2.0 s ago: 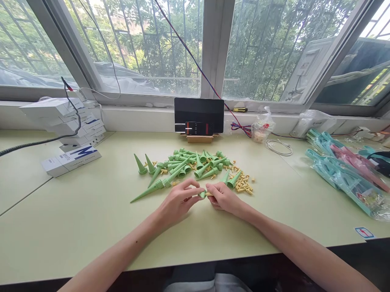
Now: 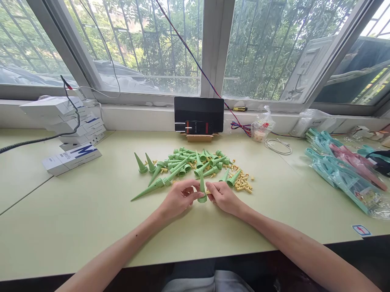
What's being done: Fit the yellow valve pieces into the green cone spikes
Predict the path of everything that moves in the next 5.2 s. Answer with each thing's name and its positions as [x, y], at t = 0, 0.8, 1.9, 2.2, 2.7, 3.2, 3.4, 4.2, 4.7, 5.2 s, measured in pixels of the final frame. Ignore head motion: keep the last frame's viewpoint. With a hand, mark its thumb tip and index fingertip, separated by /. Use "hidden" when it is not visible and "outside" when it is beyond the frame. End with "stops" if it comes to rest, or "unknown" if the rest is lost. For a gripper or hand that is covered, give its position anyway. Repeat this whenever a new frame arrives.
left hand: [205, 192]/[203, 194] [202, 194]/[205, 188] [201, 195]/[210, 189] [203, 196]/[207, 192] [205, 193]/[204, 198] [206, 193]/[204, 195] [205, 194]/[203, 194] [205, 195]/[205, 196] [207, 196]/[201, 203] [208, 197]/[195, 203]

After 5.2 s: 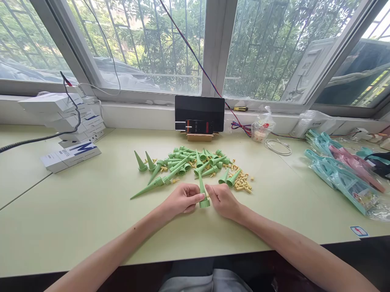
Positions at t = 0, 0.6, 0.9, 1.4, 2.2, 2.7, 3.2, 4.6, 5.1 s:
green cone spike: [204, 195] [204, 193] [204, 193] [204, 190] [203, 181] [203, 181] [199, 183] [191, 197] [191, 197]
yellow valve stem: [207, 195] [207, 195] [207, 194] [207, 192] [205, 190] [203, 194] [202, 188] [198, 196] [198, 196]
left hand: [207, 196]/[195, 202] [207, 195]/[195, 201] [206, 194]/[196, 202] [206, 192]/[202, 198] [204, 188]/[208, 186] [203, 191]/[206, 199] [200, 185]/[200, 186] [188, 178]/[186, 185] [191, 179]/[189, 186]
right hand: [206, 186]/[216, 199] [207, 187]/[216, 199] [206, 185]/[216, 197] [206, 181]/[217, 195] [200, 194]/[213, 198] [199, 197]/[212, 200] [202, 190]/[212, 196] [218, 173]/[214, 176] [216, 176]/[212, 179]

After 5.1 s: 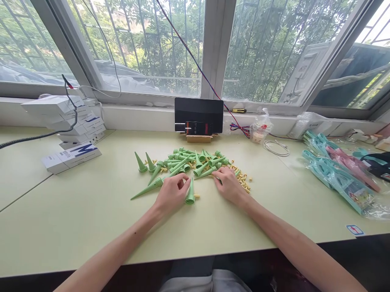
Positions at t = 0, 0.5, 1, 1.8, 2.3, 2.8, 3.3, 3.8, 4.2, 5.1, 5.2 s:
small yellow valve cap: [213, 178] [212, 179] [208, 177] [202, 183] [202, 185] [202, 186] [202, 185] [202, 185] [200, 181] [202, 186] [203, 186]
left hand: [190, 180]/[189, 187] [191, 180]/[189, 187] [193, 180]/[191, 187] [196, 186]/[198, 189] [196, 187]/[197, 191] [197, 188]/[200, 191] [198, 189]/[201, 190] [196, 187]/[199, 189] [194, 185]/[196, 188] [196, 187]/[196, 193] [196, 187]/[196, 193]
right hand: [215, 177]/[211, 180] [214, 179]/[212, 182] [211, 179]/[209, 182] [204, 186]/[200, 185] [203, 187]/[200, 186] [203, 187]/[199, 187] [204, 187]/[198, 186] [204, 188]/[197, 184] [204, 186]/[199, 180] [202, 188]/[200, 186] [203, 188]/[200, 186]

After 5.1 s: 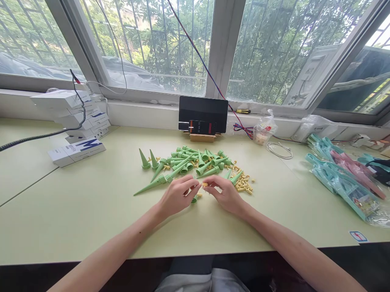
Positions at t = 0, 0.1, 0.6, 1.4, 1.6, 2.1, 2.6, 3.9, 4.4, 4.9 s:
green cone spike: [194, 200] [194, 200] [194, 200] [194, 194] [195, 195] [195, 184] [195, 182] stops
yellow valve stem: [199, 196] [199, 196] [199, 196] [200, 198] [201, 199] [202, 184] stops
small yellow valve cap: [205, 185] [205, 185] [212, 175] [212, 173] [211, 172] [212, 174] [207, 179] [206, 183] stops
left hand: [198, 186]/[198, 191] [198, 186]/[199, 192] [197, 183]/[191, 194] [203, 190]/[199, 193] [204, 194]/[199, 196] [201, 191]/[202, 180] [200, 187]/[200, 172] [200, 186]/[197, 162] [200, 187]/[198, 164] [201, 187]/[199, 165]
right hand: [205, 187]/[202, 185] [205, 187]/[202, 185] [214, 174]/[211, 178] [214, 174]/[211, 174] [214, 174]/[211, 175] [213, 176]/[210, 177] [209, 181]/[208, 180] [206, 185]/[206, 183] stops

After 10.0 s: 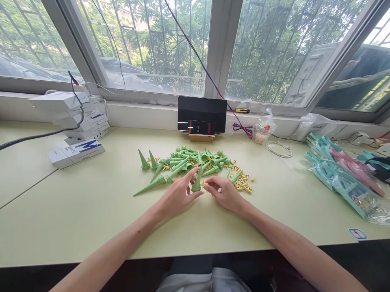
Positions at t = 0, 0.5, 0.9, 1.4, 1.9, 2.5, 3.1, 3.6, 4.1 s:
left hand: [201, 190]/[201, 168] [202, 190]/[201, 168] [202, 190]/[201, 168] [201, 190]/[200, 167] [201, 190]/[200, 168] [202, 190]/[201, 168] [201, 193]/[202, 171] [202, 191]/[202, 170] [203, 188]/[202, 187]
right hand: [204, 186]/[204, 188] [205, 187]/[205, 184] [205, 186]/[205, 185] [204, 187]/[203, 182] [205, 186]/[204, 186] [205, 186]/[205, 189] [205, 186]/[211, 195] [205, 185]/[207, 191] [204, 188]/[206, 189]

